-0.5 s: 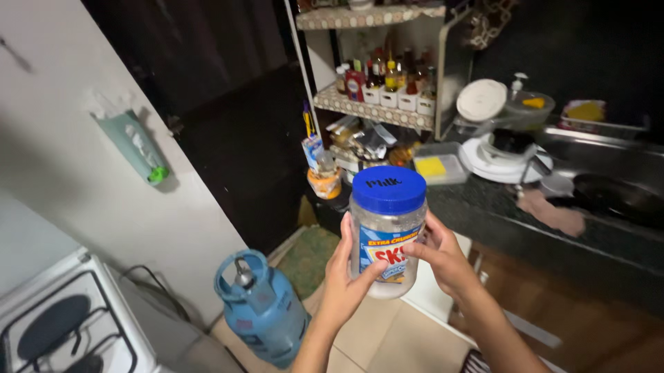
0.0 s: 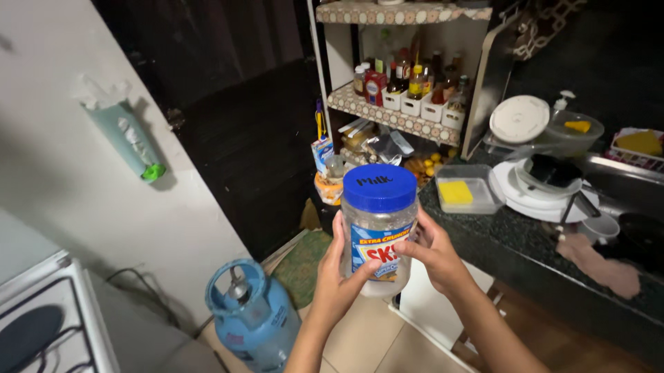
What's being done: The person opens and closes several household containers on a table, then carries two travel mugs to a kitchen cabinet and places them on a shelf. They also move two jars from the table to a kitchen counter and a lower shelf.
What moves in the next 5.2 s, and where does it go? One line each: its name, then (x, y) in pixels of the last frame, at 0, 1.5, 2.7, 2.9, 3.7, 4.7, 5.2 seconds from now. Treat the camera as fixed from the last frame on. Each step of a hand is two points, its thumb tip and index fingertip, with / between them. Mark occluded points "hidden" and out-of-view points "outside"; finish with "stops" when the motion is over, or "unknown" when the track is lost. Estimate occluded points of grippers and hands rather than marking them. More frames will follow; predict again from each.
clear Skippy jar with blue lid: (380, 230) (298, 111) (336, 57) (339, 56) (351, 46) (354, 62) (353, 63)
left hand: (378, 261)/(340, 213) (301, 133)/(282, 117) (341, 78)/(323, 63) (341, 73)/(326, 59) (358, 64)/(339, 50) (359, 82)/(344, 66) (355, 78)/(338, 64)
right hand: (397, 246)/(399, 200) (310, 128)/(317, 110) (346, 70)/(348, 49) (348, 61)/(352, 52) (354, 55)/(355, 38) (351, 66)/(353, 54) (349, 65)/(356, 50)

